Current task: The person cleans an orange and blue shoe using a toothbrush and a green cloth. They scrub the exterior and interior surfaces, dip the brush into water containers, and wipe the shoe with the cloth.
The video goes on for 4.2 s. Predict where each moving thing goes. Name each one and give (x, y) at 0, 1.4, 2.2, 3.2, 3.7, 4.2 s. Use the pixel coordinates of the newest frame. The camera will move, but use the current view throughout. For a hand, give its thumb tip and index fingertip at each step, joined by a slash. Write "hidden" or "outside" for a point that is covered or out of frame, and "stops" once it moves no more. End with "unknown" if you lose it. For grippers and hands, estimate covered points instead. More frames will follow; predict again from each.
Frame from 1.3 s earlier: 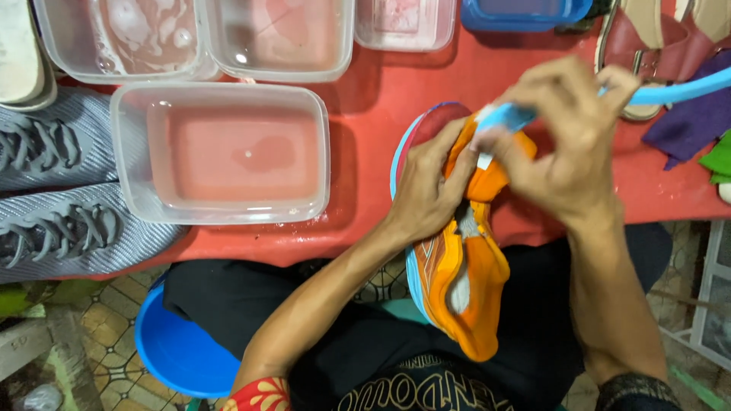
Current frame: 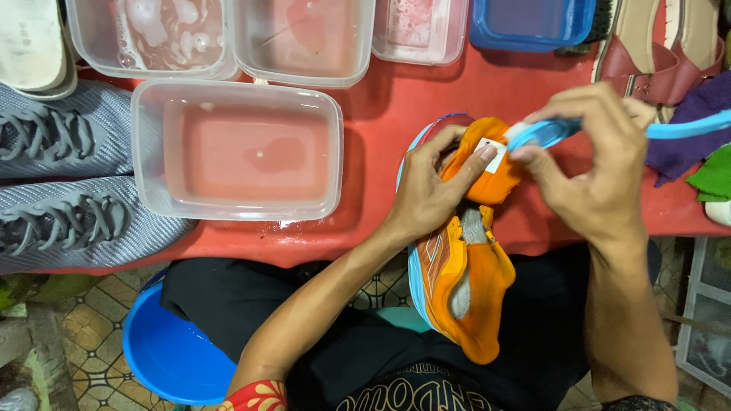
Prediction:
light blue long-handled brush: (634, 129) (637, 132) (625, 124) (644, 130) (660, 123) (610, 147)
left hand: (492, 150)/(491, 146) (495, 162)/(490, 143) (487, 165)/(480, 160) (498, 180)/(482, 161) (492, 164)/(484, 159) (492, 164)/(490, 150)
right hand: (512, 150)/(538, 120) (505, 158)/(529, 129) (478, 173)/(501, 140) (477, 182)/(498, 144) (482, 167)/(506, 138) (472, 166)/(493, 142)

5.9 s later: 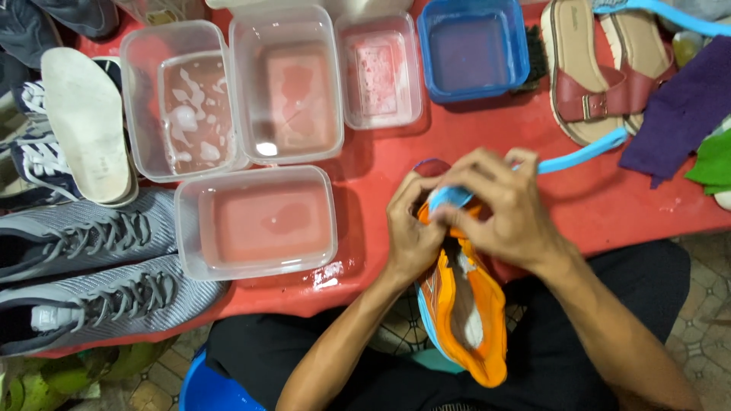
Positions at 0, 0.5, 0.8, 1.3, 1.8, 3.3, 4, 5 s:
light blue long-handled brush: (537, 168) (555, 164) (570, 167) (569, 163) (544, 164) (536, 155) (550, 151) (560, 149)
left hand: (447, 196)/(448, 185) (456, 185)/(449, 164) (453, 185)/(445, 159) (462, 193)/(454, 158) (457, 195)/(452, 156) (458, 198)/(450, 159) (455, 196)/(449, 154) (427, 203)/(448, 149)
right hand: (433, 206)/(440, 179) (470, 181)/(485, 154) (470, 185)/(484, 157) (447, 185)/(462, 166) (436, 197)/(450, 182) (433, 202)/(442, 181) (434, 195)/(451, 179) (439, 190)/(456, 177)

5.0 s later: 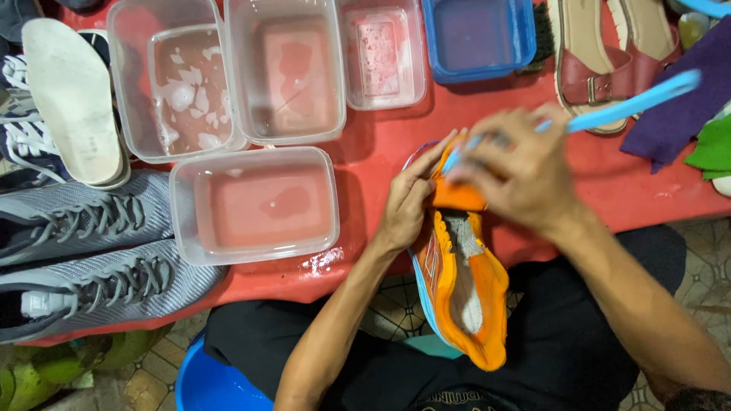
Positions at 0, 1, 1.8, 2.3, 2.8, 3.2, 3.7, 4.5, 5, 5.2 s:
orange and blue shoe: (456, 249) (451, 239) (458, 248) (463, 248) (458, 256) (455, 268) (456, 229) (451, 226) stops
light blue long-handled brush: (574, 124) (569, 163) (568, 166) (586, 172) (577, 181) (567, 175) (601, 239) (579, 167) (563, 182) (564, 177)
left hand: (432, 181)/(455, 125) (555, 342)/(546, 315) (431, 161)/(435, 146) (444, 157)/(447, 123) (453, 187)/(450, 149) (442, 187)/(448, 153) (415, 130)/(418, 96) (443, 199)/(451, 168) stops
right hand: (446, 167)/(464, 154) (459, 175)/(465, 157) (460, 176)/(475, 160) (480, 185)/(501, 156) (467, 189)/(489, 164) (454, 188)/(474, 162) (548, 238)/(560, 219) (455, 204)/(478, 180) (453, 197)/(473, 186) (451, 196)/(474, 174)

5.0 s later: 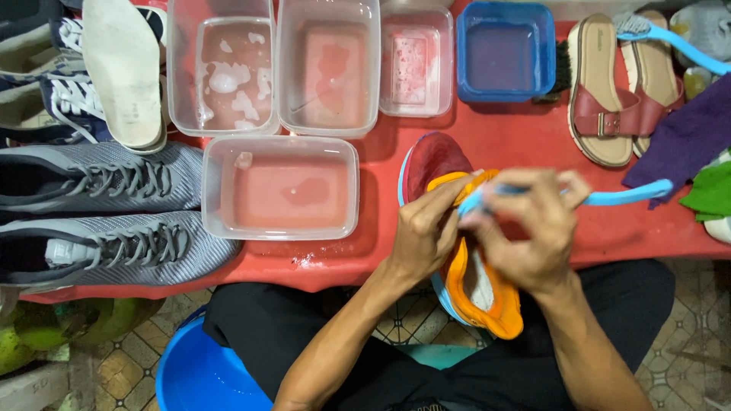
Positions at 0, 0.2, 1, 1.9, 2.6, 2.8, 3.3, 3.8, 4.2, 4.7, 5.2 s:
light blue long-handled brush: (573, 198) (575, 193) (588, 177) (586, 172) (610, 166) (598, 173) (607, 173) (592, 187) (594, 183) (583, 187) (567, 194)
right hand: (471, 203)/(490, 194) (469, 201)/(493, 184) (469, 202)/(489, 188) (466, 201)/(484, 191) (464, 202)/(487, 191) (466, 204)/(483, 191) (463, 199)/(483, 189) (468, 198)/(480, 182) (462, 198)/(481, 187) (471, 190)/(484, 182) (470, 200)/(482, 199)

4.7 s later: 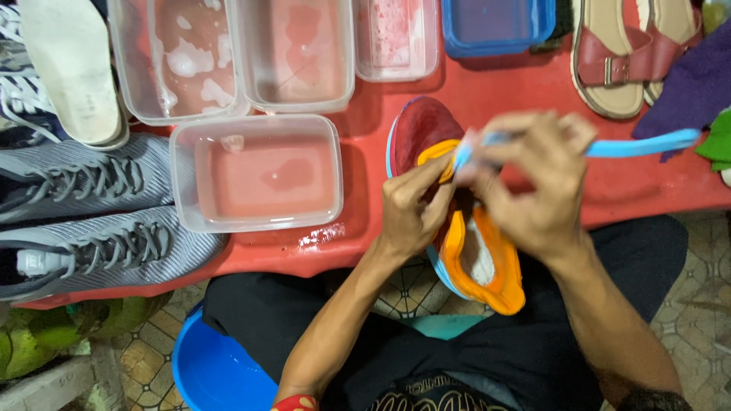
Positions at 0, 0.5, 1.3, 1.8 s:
light blue long-handled brush: (583, 147) (564, 157) (600, 135) (582, 150)
right hand: (457, 161)/(471, 150) (456, 172)/(469, 170) (460, 159)/(464, 145) (454, 168)/(462, 161)

